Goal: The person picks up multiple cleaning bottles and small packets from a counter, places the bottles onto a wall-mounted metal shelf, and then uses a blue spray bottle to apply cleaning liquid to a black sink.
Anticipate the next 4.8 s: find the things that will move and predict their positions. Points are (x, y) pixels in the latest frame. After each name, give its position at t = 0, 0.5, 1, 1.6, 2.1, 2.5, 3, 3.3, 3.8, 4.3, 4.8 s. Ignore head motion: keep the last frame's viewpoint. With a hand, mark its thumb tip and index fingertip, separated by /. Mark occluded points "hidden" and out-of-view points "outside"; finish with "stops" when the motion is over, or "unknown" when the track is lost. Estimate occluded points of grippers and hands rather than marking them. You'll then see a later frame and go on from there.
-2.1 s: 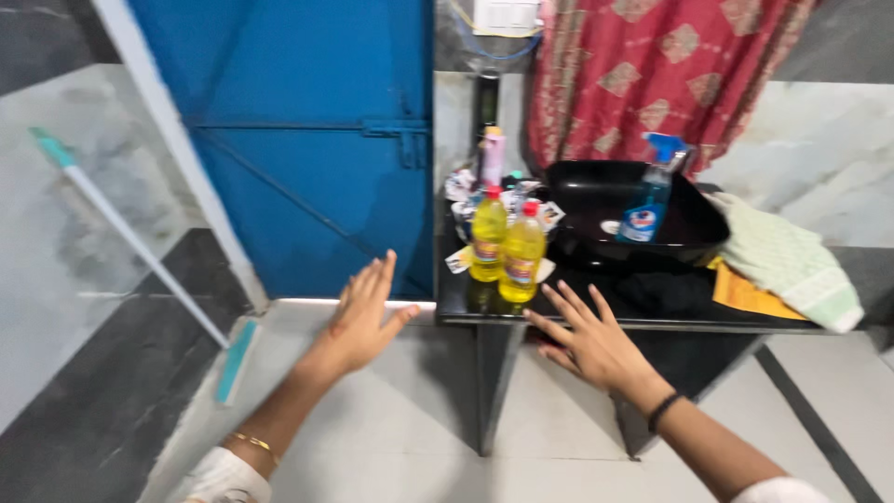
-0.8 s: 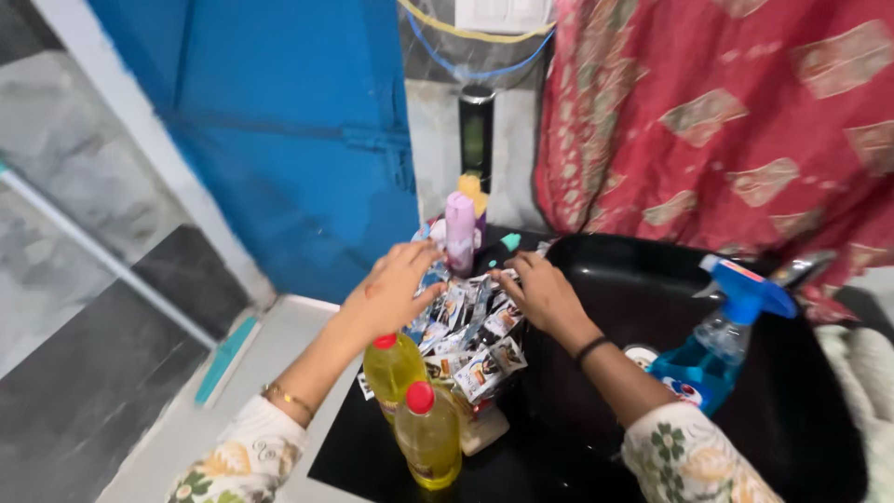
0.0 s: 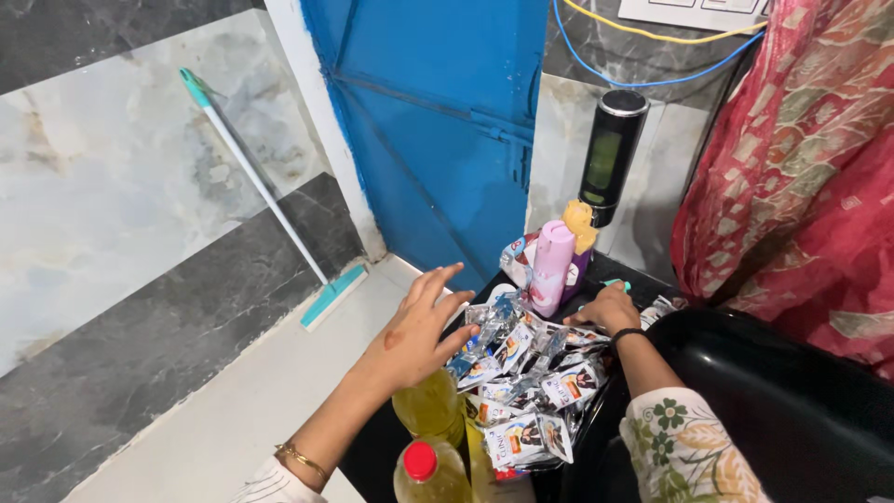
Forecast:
black Spic cleaner bottle with teal cap: (592, 298) (614, 279) (671, 246) outside outside outside outside outside outside outside outside
left hand: (475, 331)/(470, 294) (477, 332)/(472, 298) (475, 332)/(471, 295) (451, 401)/(450, 343) outside outside outside outside outside outside outside
right hand: (569, 321)/(621, 292) (613, 272)/(648, 267) (665, 237)/(743, 184) outside/(666, 468) outside outside outside outside outside outside outside

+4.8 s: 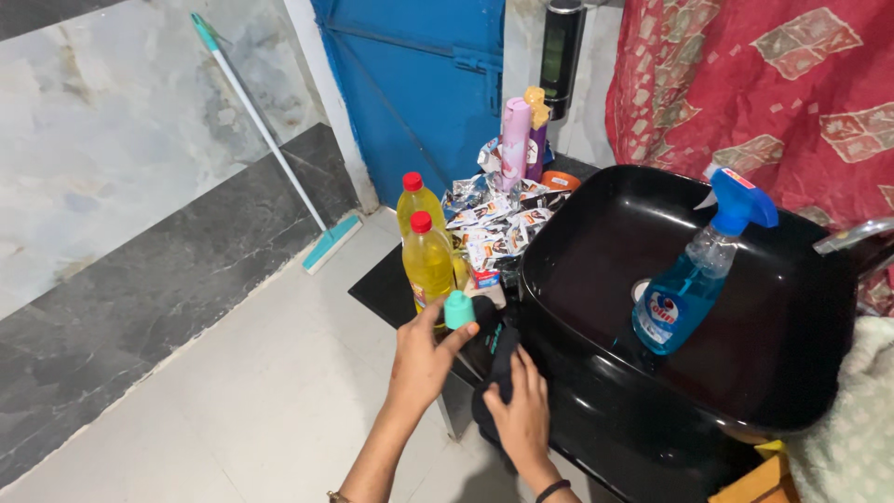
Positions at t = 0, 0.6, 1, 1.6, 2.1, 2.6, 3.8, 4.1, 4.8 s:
black Spic cleaner bottle with teal cap: (478, 340) (492, 355) (520, 361) (516, 377) (498, 366) (483, 363) (450, 358) (438, 372) (451, 378)
black cloth: (496, 384) (518, 331) (567, 386) (598, 412) (564, 355) (512, 405) (491, 410) (508, 405) (520, 394)
left hand: (477, 324)/(450, 294) (501, 341)/(508, 317) (514, 358)/(517, 319) (523, 354)/(518, 312) (507, 346)/(504, 310) (487, 348)/(478, 318) (430, 348)/(410, 331) (407, 395)/(387, 387) (409, 417)/(390, 405)
right hand: (490, 385)/(513, 349) (512, 335)/(525, 295) (584, 321)/(574, 319) (643, 358)/(625, 350) (589, 327)/(589, 300) (518, 360)/(516, 340) (490, 385)/(497, 352) (489, 366)/(491, 340) (502, 348)/(510, 328)

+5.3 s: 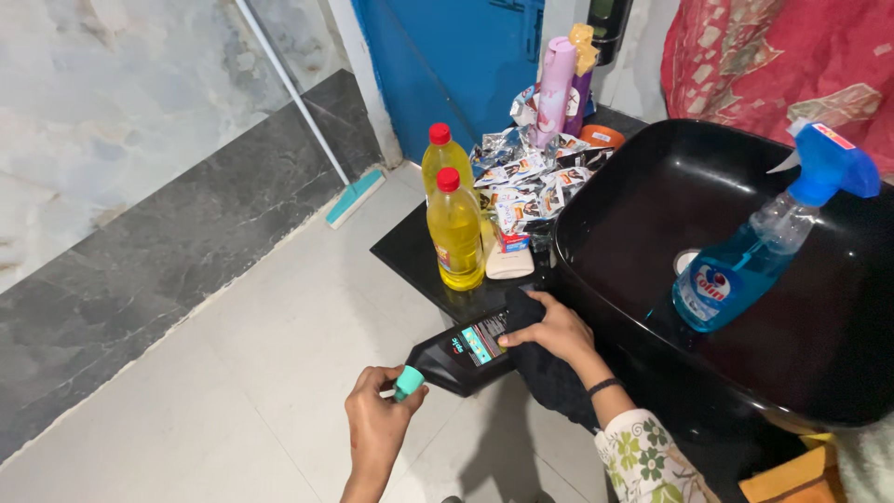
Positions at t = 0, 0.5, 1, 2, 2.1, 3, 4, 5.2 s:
black Spic cleaner bottle with teal cap: (468, 352) (491, 334) (512, 320) (526, 303) (523, 302) (462, 357) (469, 368) (496, 347)
black cloth: (549, 370) (555, 385) (538, 335) (551, 359) (548, 361) (513, 360) (537, 374) (515, 387)
left hand: (424, 387)/(402, 373) (444, 351)/(421, 334) (527, 295)/(494, 281) (540, 278)/(522, 237) (541, 273)/(518, 237) (448, 345)/(427, 342) (447, 366)/(425, 363) (444, 366)/(442, 351)
right hand: (506, 342)/(535, 294) (537, 341)/(559, 313) (512, 343)/(549, 291) (533, 360)/(575, 325) (532, 363)/(570, 328) (458, 337)/(474, 313) (481, 360)/(489, 335) (484, 370)/(495, 341)

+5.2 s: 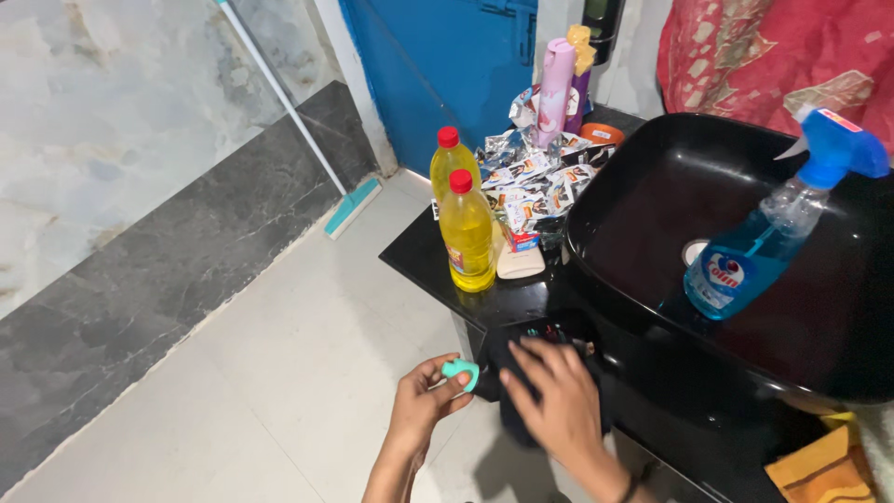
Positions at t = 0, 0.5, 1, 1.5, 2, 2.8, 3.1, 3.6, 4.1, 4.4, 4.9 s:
black Spic cleaner bottle with teal cap: (514, 352) (502, 353) (503, 349) (515, 353) (508, 359) (496, 351) (489, 353) (493, 350) (496, 349) (493, 353) (492, 356)
black cloth: (538, 391) (539, 381) (545, 391) (571, 390) (514, 385) (565, 384) (573, 385) (566, 390) (544, 396) (550, 400) (575, 391)
left hand: (464, 373)/(460, 359) (473, 364)/(465, 349) (474, 364)/(463, 352) (455, 383)/(452, 374) (442, 369)/(435, 356) (442, 374)/(420, 359) (432, 372)/(415, 361) (436, 372)/(414, 360) (445, 373)/(425, 363) (443, 374)/(425, 364) (443, 384)/(430, 371)
right hand: (506, 375)/(515, 346) (509, 343)/(514, 318) (524, 337)/(529, 316) (558, 339)/(568, 324) (474, 357)/(478, 335) (555, 317)/(562, 304) (543, 336)/(563, 309) (549, 330)/(570, 321) (514, 365)/(521, 337) (509, 361)/(516, 338) (537, 344)/(543, 324)

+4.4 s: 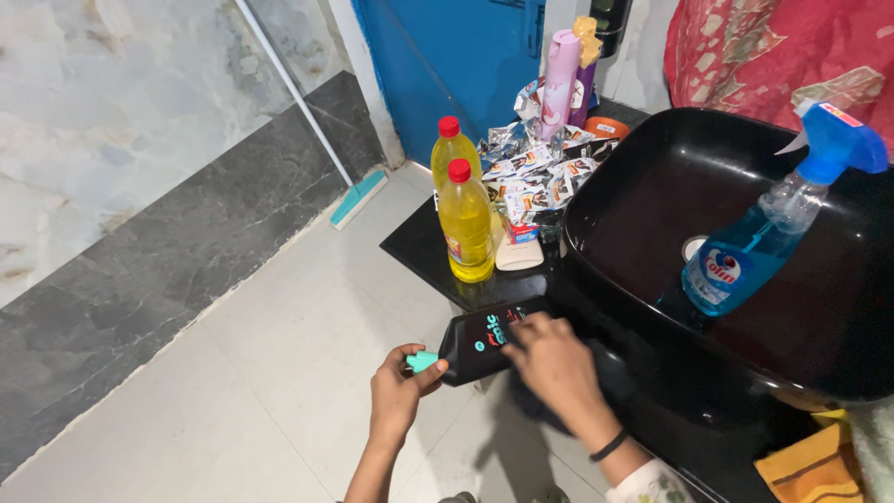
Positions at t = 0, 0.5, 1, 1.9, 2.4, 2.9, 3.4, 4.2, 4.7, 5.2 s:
black Spic cleaner bottle with teal cap: (492, 341) (491, 343) (488, 355) (498, 348) (505, 335) (508, 324) (533, 292) (546, 303) (502, 308) (526, 337)
black cloth: (548, 388) (574, 380) (564, 376) (566, 371) (535, 392) (569, 398) (568, 395) (566, 390) (523, 373) (581, 403)
left hand: (442, 360)/(424, 350) (442, 370)/(429, 357) (447, 392)/(434, 376) (462, 387)/(450, 373) (466, 356)/(452, 352) (477, 332)/(459, 293) (496, 279)/(538, 251) (534, 266)/(521, 244) (475, 316)/(462, 304) (469, 315)/(451, 301)
right hand: (508, 348)/(516, 326) (536, 333)/(543, 313) (516, 334)/(520, 313) (542, 299)/(548, 288) (521, 350)/(530, 327) (579, 343)/(586, 330) (580, 354)/(589, 337) (604, 340)/(611, 319) (513, 300)/(519, 288) (588, 340)/(597, 331)

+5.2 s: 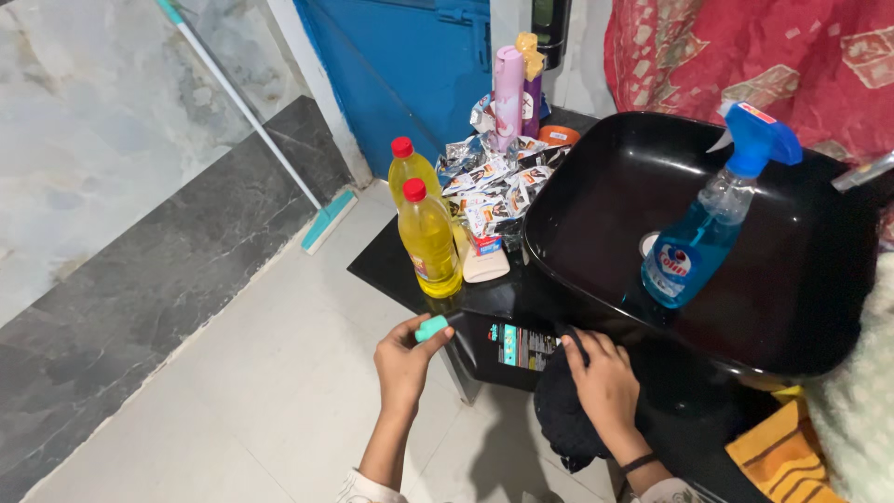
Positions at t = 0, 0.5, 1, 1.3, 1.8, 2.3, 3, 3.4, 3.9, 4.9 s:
black Spic cleaner bottle with teal cap: (506, 347) (505, 340) (500, 342) (486, 331) (505, 340) (422, 346) (421, 405) (336, 420) (5, 449) outside
black cloth: (567, 405) (520, 354) (523, 405) (526, 398) (504, 408) (564, 336) (580, 357) (580, 357) hidden hidden
left hand: (448, 331)/(430, 318) (515, 325)/(510, 286) (510, 317)/(492, 284) (479, 308)/(455, 283) (493, 324)/(466, 300) (411, 329)/(385, 310) (395, 411)/(373, 384) (259, 440)/(202, 414) (24, 450)/outside outside
right hand: (565, 343)/(574, 333) (555, 292)/(552, 277) (526, 341)/(532, 333) (548, 333)/(547, 330) (547, 340)/(525, 339) (538, 346)/(549, 311) (463, 425)/(464, 356) (349, 453)/(364, 410) (78, 474)/(69, 428) outside

